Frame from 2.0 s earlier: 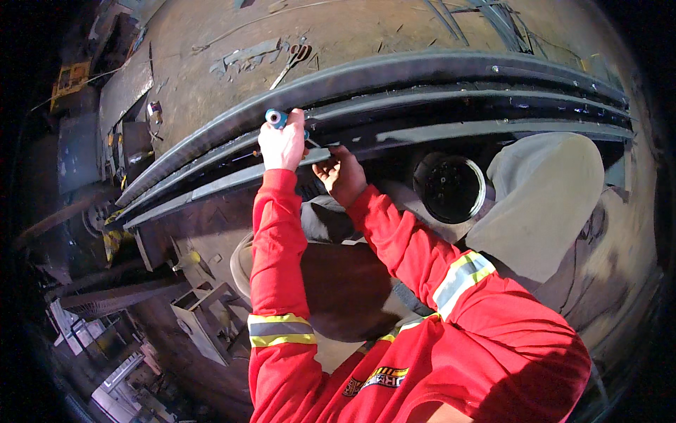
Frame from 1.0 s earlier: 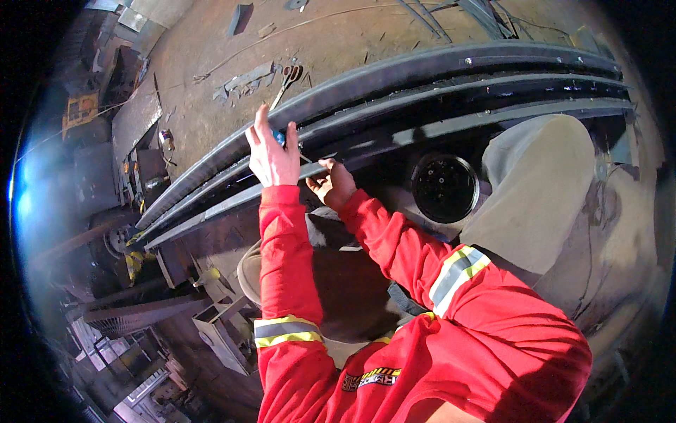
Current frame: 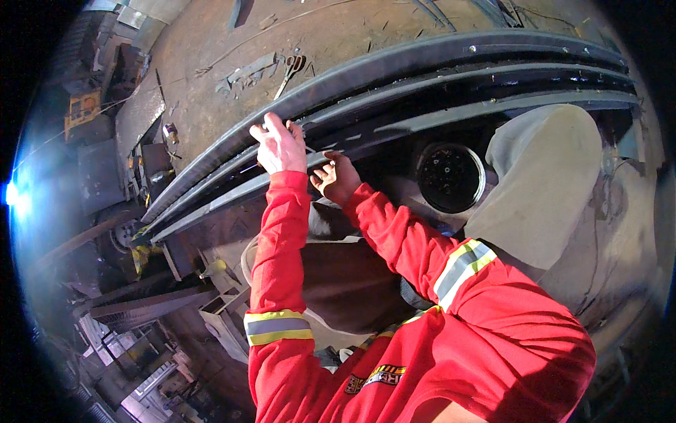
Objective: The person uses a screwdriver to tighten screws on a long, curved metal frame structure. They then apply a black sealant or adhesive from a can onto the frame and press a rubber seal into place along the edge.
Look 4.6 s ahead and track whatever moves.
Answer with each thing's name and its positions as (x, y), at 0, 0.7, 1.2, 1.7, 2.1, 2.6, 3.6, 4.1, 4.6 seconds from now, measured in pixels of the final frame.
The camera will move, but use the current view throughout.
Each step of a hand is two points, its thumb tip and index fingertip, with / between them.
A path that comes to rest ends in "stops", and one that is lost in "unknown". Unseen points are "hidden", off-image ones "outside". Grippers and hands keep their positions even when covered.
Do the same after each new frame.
blue-handled screwdriver: (294, 139) (291, 129) (302, 148) (298, 146) (299, 150) (293, 151) (293, 151) (290, 153) (280, 152)
left hand: (290, 124)/(275, 123) (288, 126)/(278, 124) (307, 141)/(294, 136) (314, 151)/(299, 149) (315, 151)/(297, 145) (310, 149)/(296, 146) (316, 150)/(301, 148) (312, 151)/(299, 148) (302, 148)/(290, 147)
right hand: (325, 152)/(319, 154) (326, 151)/(317, 151) (326, 149)/(322, 153) (328, 156)/(321, 161) (329, 161)/(318, 161) (319, 164)/(315, 162) stops

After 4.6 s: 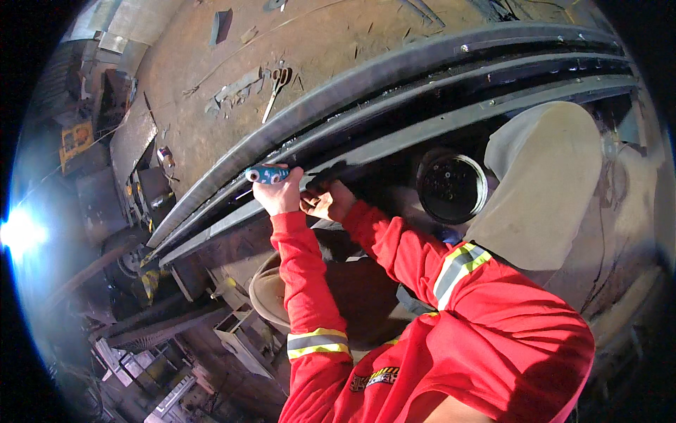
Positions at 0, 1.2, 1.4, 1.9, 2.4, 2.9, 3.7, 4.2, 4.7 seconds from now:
blue-handled screwdriver: (275, 174) (372, 118) (367, 128) (373, 137) (375, 141) (389, 127) (396, 124) (239, 174) (222, 218)
left hand: (297, 168)/(284, 168) (387, 117)/(366, 138) (386, 126)/(357, 130) (385, 137)/(370, 129) (379, 148)/(371, 126) (402, 131)/(370, 124) (419, 119)/(373, 123) (205, 177)/(224, 169) (199, 242)/(212, 217)
right hand: (319, 176)/(315, 180) (446, 167)/(449, 162) (443, 174)/(447, 170) (446, 186)/(450, 181) (451, 183)/(455, 178) (435, 173)/(439, 169) (432, 173)/(435, 170) stops

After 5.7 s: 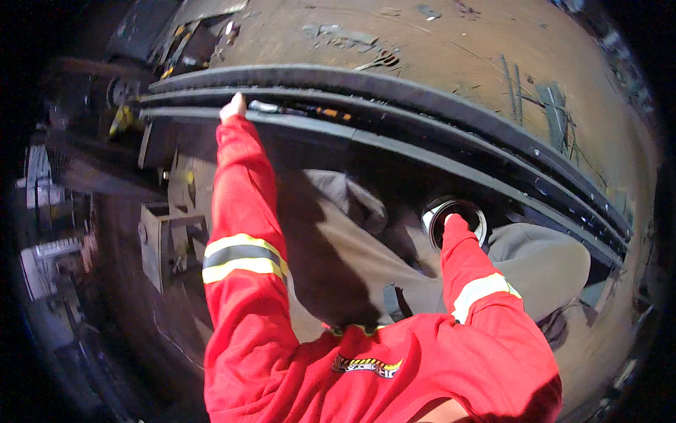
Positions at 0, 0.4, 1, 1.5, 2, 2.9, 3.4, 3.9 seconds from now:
flat dark metal strip: hidden (321, 224) (328, 206) (308, 205) (318, 108) (495, 135) (493, 129) (493, 127)
small steel bolt: hidden hidden hidden (472, 193) (526, 171) (521, 157) (519, 158) (527, 157)
left hand: (240, 92)/(241, 104) (247, 171)/(253, 172) (333, 219)/(326, 217) (315, 220)/(313, 218) (282, 148)/(279, 134) (426, 128)/(437, 116) (425, 128)/(435, 117) (439, 129)/(450, 118)
right hand: (444, 216)/(446, 217) (459, 231)/(459, 232) (482, 200)/(478, 199) (478, 192)/(470, 185) (536, 181)/(532, 168) (526, 152)/(526, 145) (523, 156)/(525, 153) (554, 159)/(553, 128)

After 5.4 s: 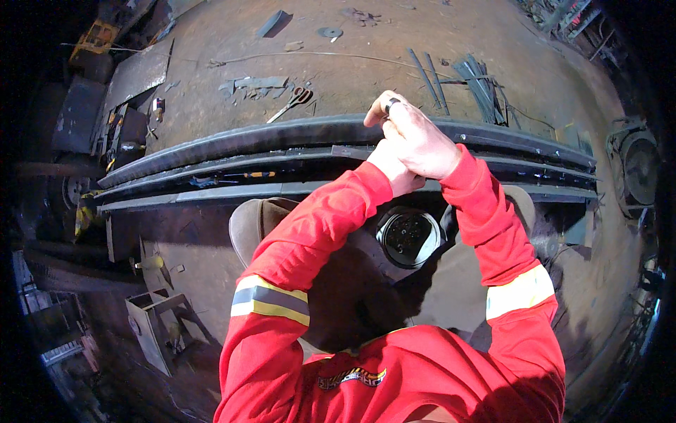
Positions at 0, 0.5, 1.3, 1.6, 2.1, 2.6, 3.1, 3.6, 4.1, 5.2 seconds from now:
flat dark metal strip: (364, 153) (403, 153) (395, 150) (384, 149) (378, 140) (367, 129) (366, 107) (356, 148) (365, 164) (360, 167)
small steel bolt: hidden (353, 147) (337, 149) (323, 148) (289, 152) (271, 139) hidden hidden hidden hidden
left hand: (421, 174)/(424, 160) (421, 171)/(426, 155) (415, 168)/(419, 150) (400, 158)/(398, 143) (376, 148)/(374, 133) (364, 135)/(367, 121) (286, 109)/(253, 69) (279, 147)/(270, 140) (299, 164)/(292, 160) (298, 168)/(292, 165)
right hand: (389, 127)/(374, 120) (358, 142)/(359, 128) (347, 141)/(343, 129) (429, 109)/(424, 100) (466, 140)/(460, 126) (468, 134)/(468, 119) (476, 131)/(475, 122) (427, 157)/(427, 151) (427, 174)/(431, 173) (423, 172)/(429, 171)

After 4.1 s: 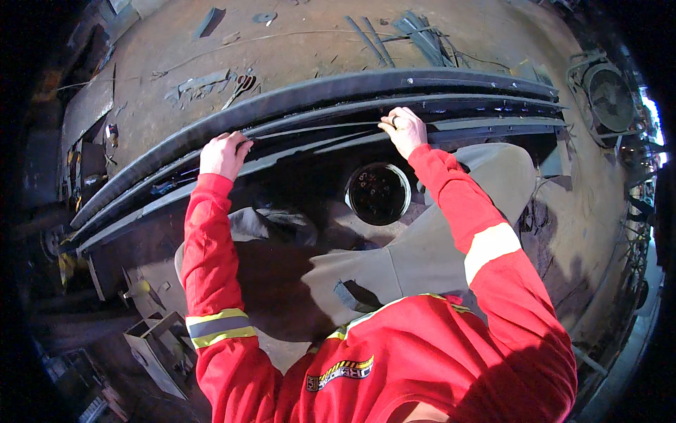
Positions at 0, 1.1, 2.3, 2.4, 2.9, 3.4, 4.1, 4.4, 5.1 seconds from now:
flat dark metal strip: (315, 128) (311, 133) (315, 140) stops
left hand: (248, 143)/(241, 141) (249, 149)/(244, 147) (252, 156)/(246, 156) (252, 156)/(245, 156) (246, 164)/(248, 157) (251, 155)/(246, 151) (249, 174)/(251, 154) (249, 182)/(251, 154) (249, 196)/(248, 154)
right hand: (381, 125)/(385, 123) (377, 125)/(383, 123) (385, 142)/(381, 125) stops

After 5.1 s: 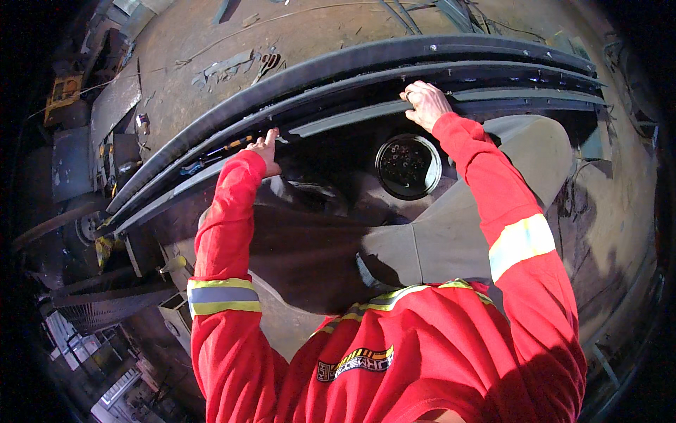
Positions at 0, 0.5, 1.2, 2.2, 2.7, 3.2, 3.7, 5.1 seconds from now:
left hand: (275, 170)/(272, 129) (279, 160)/(272, 129) (281, 142)/(276, 136) (281, 141)/(278, 137) (284, 142)/(280, 134) (278, 151)/(271, 128) (272, 152)/(255, 106) (262, 147)/(263, 96)
right hand: (409, 112)/(405, 99) (406, 112)/(401, 98) (412, 112)/(408, 101) (409, 105)/(411, 106) (411, 108)/(411, 106) (410, 106)/(409, 100) (428, 104)/(404, 62) (428, 97)/(394, 56)

